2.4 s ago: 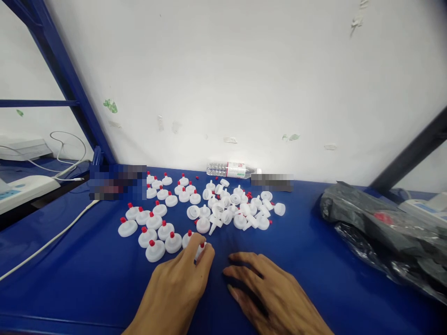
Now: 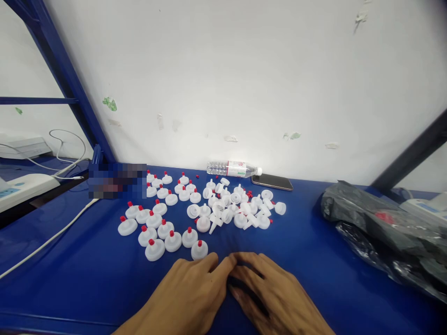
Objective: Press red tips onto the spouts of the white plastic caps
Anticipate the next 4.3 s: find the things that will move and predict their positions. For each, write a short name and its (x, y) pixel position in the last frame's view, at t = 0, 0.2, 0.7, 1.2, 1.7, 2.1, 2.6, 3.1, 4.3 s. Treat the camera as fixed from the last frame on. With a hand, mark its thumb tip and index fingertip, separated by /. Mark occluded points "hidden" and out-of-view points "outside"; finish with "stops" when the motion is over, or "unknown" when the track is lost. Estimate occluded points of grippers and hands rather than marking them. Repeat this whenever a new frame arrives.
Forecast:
left hand: (212, 278)/(232, 262) (213, 277)/(230, 266) (215, 273)/(225, 275) (216, 274)/(226, 274) (216, 273)/(226, 271) (215, 274)/(225, 275) (216, 275)/(225, 275) (216, 273)/(226, 273) (215, 266)/(224, 262)

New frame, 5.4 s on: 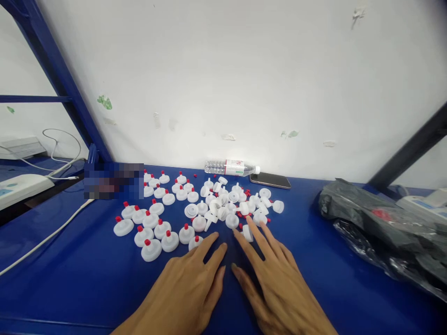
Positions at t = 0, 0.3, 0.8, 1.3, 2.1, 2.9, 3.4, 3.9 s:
white plastic spout cap: (247, 233) (249, 243) (250, 251) (251, 254) (246, 252) (236, 298) (245, 282) (253, 279)
small red tip: (240, 226) (240, 226) (240, 226) (240, 226) (238, 230) (222, 261) hidden hidden
left hand: (215, 266)/(228, 245) (215, 265)/(227, 247) (203, 263)/(223, 252) (215, 263)/(226, 249) (217, 267)/(226, 261) (214, 262)/(223, 264) (212, 259)/(222, 262) (223, 280)/(236, 274)
right hand: (239, 265)/(235, 232) (246, 264)/(238, 240) (251, 259)/(240, 252) (251, 258)/(240, 251) (244, 254)/(238, 251) (229, 289)/(225, 292) (239, 278)/(231, 276) (244, 274)/(241, 278)

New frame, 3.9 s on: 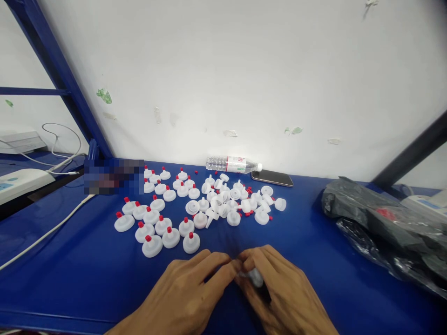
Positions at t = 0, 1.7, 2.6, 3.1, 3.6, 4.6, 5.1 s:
white plastic spout cap: (254, 276) (256, 297) (226, 276) (211, 254) (207, 248) stops
left hand: (224, 277)/(237, 271) (236, 320)/(248, 293) (218, 275)/(239, 269) (205, 252)/(218, 247) (199, 255)/(217, 247) (220, 279)/(224, 290) (220, 281)/(226, 289)
right hand: (245, 271)/(243, 275) (240, 291)/(229, 243) (229, 286)/(222, 254) (232, 283)/(224, 261) (234, 279)/(224, 265) (237, 279)/(224, 267) (238, 278)/(226, 268)

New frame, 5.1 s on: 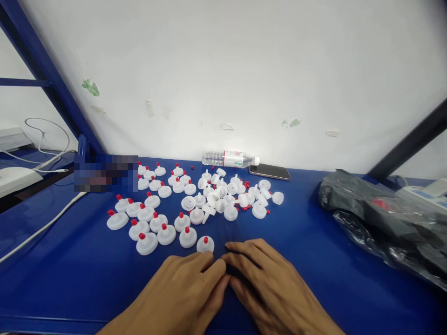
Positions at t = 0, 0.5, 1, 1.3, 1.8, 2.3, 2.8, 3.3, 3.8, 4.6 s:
white plastic spout cap: (259, 210) (259, 210) (259, 210) (259, 210) (258, 216) (261, 239) (261, 240) (253, 246) (244, 257) (229, 264)
left hand: (217, 277)/(223, 284) (218, 275)/(219, 289) (218, 276)/(218, 291) (219, 276)/(219, 290) (218, 274)/(219, 290) (218, 275)/(218, 290) (218, 274)/(219, 287) (220, 272)/(232, 264) (220, 274)/(228, 271) (222, 280)/(228, 263)
right hand: (235, 273)/(223, 263) (264, 238)/(262, 211) (261, 241)/(251, 217) (260, 242)/(252, 220) (259, 244)/(253, 217) (260, 242)/(254, 234) (257, 242)/(253, 228) (251, 250)/(248, 229) (246, 263)/(238, 254) (249, 280)/(229, 255)

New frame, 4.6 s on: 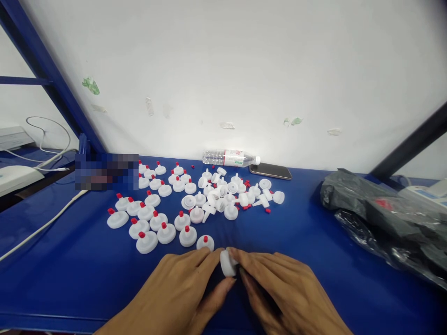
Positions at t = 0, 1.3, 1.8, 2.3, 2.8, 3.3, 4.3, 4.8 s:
white plastic spout cap: (228, 263) (231, 272) (229, 268) (229, 269) (229, 269) (229, 269) (229, 273) (229, 274)
white plastic spout cap: (279, 197) (279, 197) (279, 197) (267, 202) (277, 195) stops
small red tip: (267, 210) (267, 210) hidden hidden hidden hidden (238, 268) (239, 246)
left hand: (222, 279)/(228, 262) (224, 285)/(230, 260) (223, 282)/(228, 253) stops
right hand: (249, 279)/(229, 255) (251, 263)/(244, 268) (271, 215)/(268, 213) (268, 212)/(269, 213) (268, 213)/(275, 215) (267, 213)/(274, 218) (237, 267)/(237, 268) (235, 278)/(232, 276)

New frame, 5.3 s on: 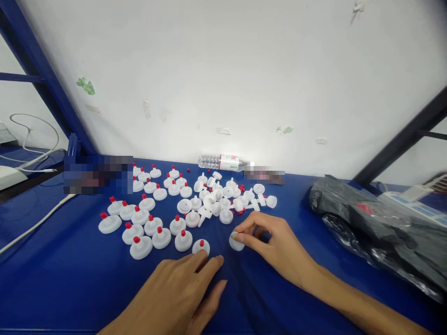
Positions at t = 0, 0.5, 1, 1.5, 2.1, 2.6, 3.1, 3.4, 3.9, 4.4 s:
white plastic spout cap: (255, 205) (255, 205) (255, 205) (264, 201) (239, 280) (223, 273) (222, 276) (222, 271) stops
small red tip: hidden hidden hidden hidden (241, 213) (241, 213) (241, 213) (253, 205) (231, 261) hidden
left hand: (213, 277)/(224, 263) (214, 276)/(226, 262) (214, 280)/(225, 262) (217, 277)/(227, 260) (215, 291)/(230, 279) (211, 298)/(236, 279) (224, 287)/(236, 274) (213, 282)/(235, 273) (214, 281)/(238, 268) (222, 284)/(237, 275)
right hand: (234, 235)/(237, 236) (252, 213)/(248, 227) (266, 199)/(262, 194) (264, 203)/(264, 196) (250, 259)/(243, 252) (254, 214)/(243, 207) (249, 214)/(246, 215) (258, 208)/(257, 207) (235, 265)/(230, 265) (234, 266)/(218, 269)

